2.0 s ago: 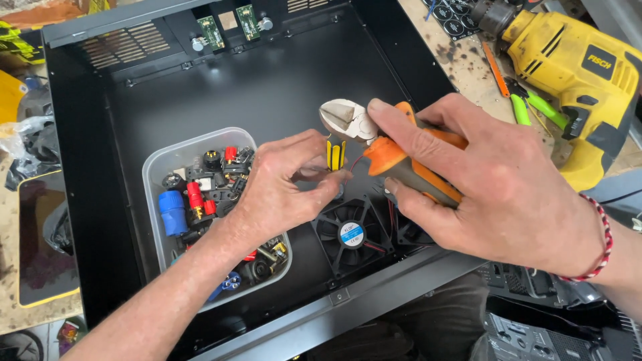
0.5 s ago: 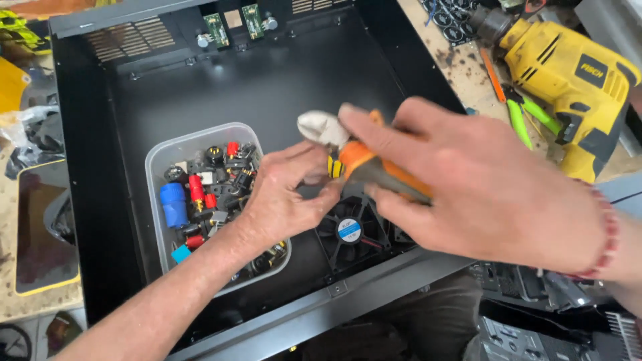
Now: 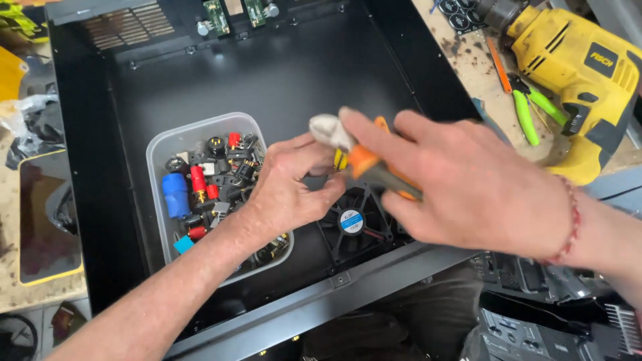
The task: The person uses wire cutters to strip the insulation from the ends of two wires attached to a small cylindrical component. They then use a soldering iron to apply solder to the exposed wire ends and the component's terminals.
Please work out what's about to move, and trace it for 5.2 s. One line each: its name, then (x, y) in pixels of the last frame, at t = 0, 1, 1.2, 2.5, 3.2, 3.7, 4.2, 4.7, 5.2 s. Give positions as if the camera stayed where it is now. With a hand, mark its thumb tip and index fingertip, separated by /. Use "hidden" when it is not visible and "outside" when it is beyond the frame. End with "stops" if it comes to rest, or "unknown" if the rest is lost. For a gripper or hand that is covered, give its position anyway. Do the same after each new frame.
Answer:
orange-handled diagonal cutters: (367, 155) (434, 151) (430, 154) (426, 157) (420, 166) (418, 162) (389, 141) (374, 156) (414, 116)
yellow and black screwdriver: (340, 161) (335, 144) (336, 145) (337, 144) (338, 148) (340, 148) (345, 155) (342, 156) (337, 147)
left hand: (334, 173)/(337, 173) (341, 156)/(335, 167) (344, 157)/(337, 167) (349, 156)/(325, 172) (351, 158)/(336, 169) (349, 160)/(325, 173) (343, 165)/(337, 174) (344, 165)/(342, 168) (353, 159)/(312, 175)
right hand: (390, 196)/(348, 119) (437, 180)/(424, 96) (433, 181)/(420, 99) (430, 181)/(414, 100) (432, 181)/(404, 99) (427, 178)/(402, 98) (405, 183)/(369, 88) (401, 191)/(353, 115) (423, 157)/(395, 59)

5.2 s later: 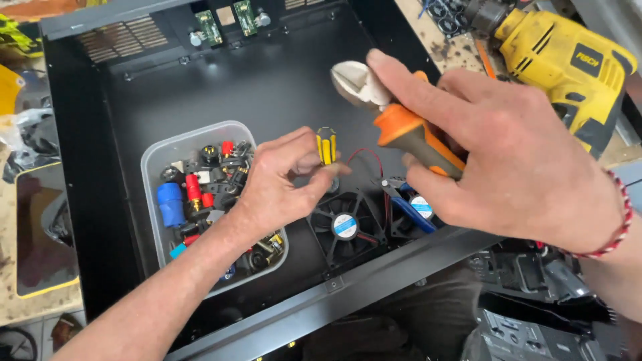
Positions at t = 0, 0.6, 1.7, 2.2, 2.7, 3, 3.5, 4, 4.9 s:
orange-handled diagonal cutters: (401, 118) (376, 132) stops
yellow and black screwdriver: (327, 150) (297, 122) (344, 127) stops
small grey cylindrical connector: (332, 185) (332, 185) (332, 185) (332, 169) (333, 134) (339, 137) (332, 137) (347, 161) (350, 178)
blue-handled flush cutters: (406, 203) (406, 203) (406, 203) (406, 203) (406, 203) (413, 194) (406, 179) (420, 154) (409, 174)
left hand: (345, 162)/(303, 178) (299, 137)/(285, 129) (328, 197)/(333, 166) (328, 179)/(338, 163) (327, 148)/(347, 119) (335, 147)/(351, 108) (328, 141)/(352, 110) (321, 157)/(354, 131) (298, 169)/(360, 158)
right hand: (412, 158)/(380, 63) (391, 154)/(385, 104) unknown

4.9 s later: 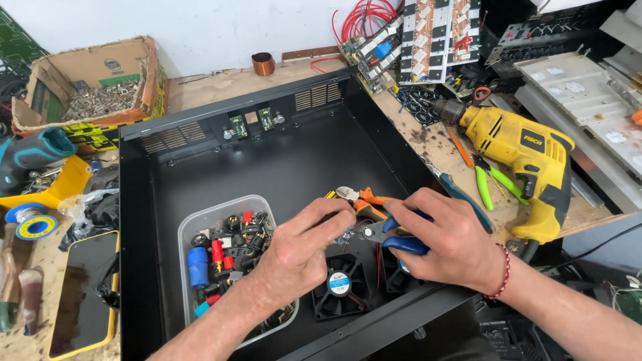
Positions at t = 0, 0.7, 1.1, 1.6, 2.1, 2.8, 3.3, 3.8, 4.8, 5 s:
small grey cylindrical connector: (344, 235) (353, 250) (355, 242) (353, 231) (358, 229) (357, 229) (357, 228) (357, 229) (352, 230) (339, 219)
blue-handled flush cutters: (395, 235) (407, 248) (405, 242) (407, 231) (408, 237) (410, 236) (411, 235) (412, 233) (412, 236) (417, 216)
left hand: (307, 232)/(352, 221) (316, 245)/(363, 240) (338, 237)/(368, 233) (359, 235)/(368, 222) (363, 238)/(366, 214) (366, 237)/(368, 218) (364, 237)/(367, 218) (370, 245)/(364, 214) (370, 247)/(363, 225) (347, 228)/(350, 201)
right hand: (393, 230)/(386, 206) (389, 263)/(376, 249) (390, 260)/(374, 241) (403, 231)/(396, 200) (402, 224)/(403, 202) (404, 222)/(406, 203) (402, 224)/(404, 201) (418, 221)/(418, 204) (428, 233)/(421, 204) (409, 207)/(424, 183)

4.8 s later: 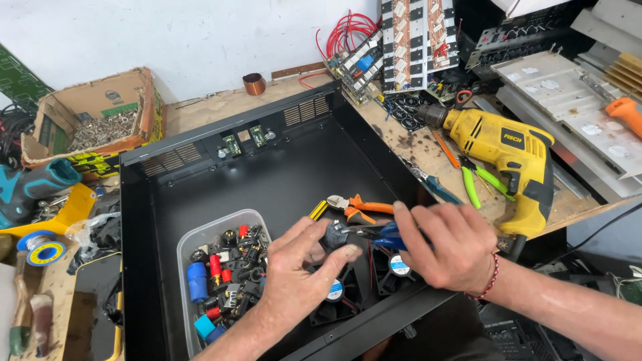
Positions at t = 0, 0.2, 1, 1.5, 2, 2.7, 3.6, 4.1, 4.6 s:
small grey cylindrical connector: (335, 234) (321, 224) (290, 203) (300, 208) (299, 214) stops
blue-handled flush cutters: (386, 235) (393, 217) (340, 176) (327, 180) (321, 180) (323, 181) (355, 185) stops
grey cylindrical connector with red wire: hidden hidden (268, 284) (268, 284) (268, 284) (265, 283) (396, 252) (383, 245) (390, 253)
orange-handled soldering iron: (623, 110) (623, 110) hidden hidden hidden hidden (622, 113) (624, 172) (513, 298)
left hand: (354, 248)/(346, 228) (330, 231)/(331, 206) (292, 212)/(293, 194) (300, 219)/(307, 201) (240, 200)/(254, 197) (262, 298)/(257, 272) (397, 262)/(411, 228) (381, 257)/(389, 221) (385, 260)/(397, 232)
right hand: (404, 231)/(397, 204) (390, 208)/(402, 185) (349, 186)/(360, 172) (332, 192)/(349, 177) (328, 190)/(352, 176) (336, 191)/(342, 171) (609, 129)/(633, 136) (617, 188)/(610, 169) (522, 308)/(524, 281)

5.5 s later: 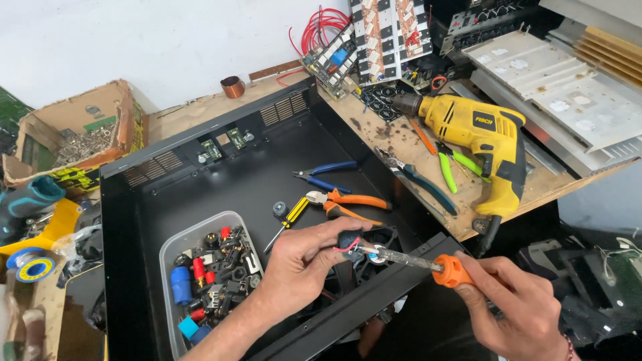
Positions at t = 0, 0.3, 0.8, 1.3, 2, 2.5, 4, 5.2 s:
grey cylindrical connector with red wire: (349, 242) (348, 240) (347, 239) (345, 238) (344, 235) (345, 238) (380, 258) (446, 198)
orange-handled soldering iron: (449, 271) (446, 272) (444, 273) (439, 282) (436, 283) (452, 275) (442, 222) (533, 256)
left hand: (343, 245)/(364, 226) (345, 245)/(362, 224) (340, 244)/(360, 222) (335, 239)/(351, 218) (340, 238)/(351, 216) (350, 243)/(348, 223) (377, 263)/(384, 243) (444, 208)/(451, 185)
right hand: (459, 284)/(459, 255) (457, 285)/(458, 257) (453, 286)/(455, 257) (451, 301)/(448, 276) (445, 302)/(447, 276) (458, 293)/(461, 267) (408, 253)/(404, 242) (545, 271)/(554, 248)

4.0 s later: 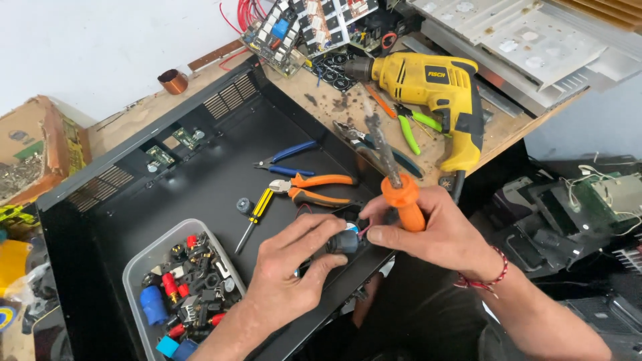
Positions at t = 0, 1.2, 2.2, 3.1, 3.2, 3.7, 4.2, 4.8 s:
grey cylindrical connector with red wire: (345, 242) (411, 161) (413, 166) stops
orange-handled soldering iron: (401, 193) (499, 206) (491, 207) (488, 212) (488, 211) (488, 209) (491, 210) (494, 208)
left hand: (341, 249)/(344, 227) (406, 176)/(408, 151) (412, 178)/(414, 157) (409, 179)/(411, 161) stops
right hand: (372, 231)/(367, 221) (512, 219)/(518, 194) (496, 219)/(509, 199) (491, 228)/(505, 203) (492, 227)/(506, 203) (491, 225)/(506, 201) (494, 224)/(508, 205) (495, 220)/(509, 203)

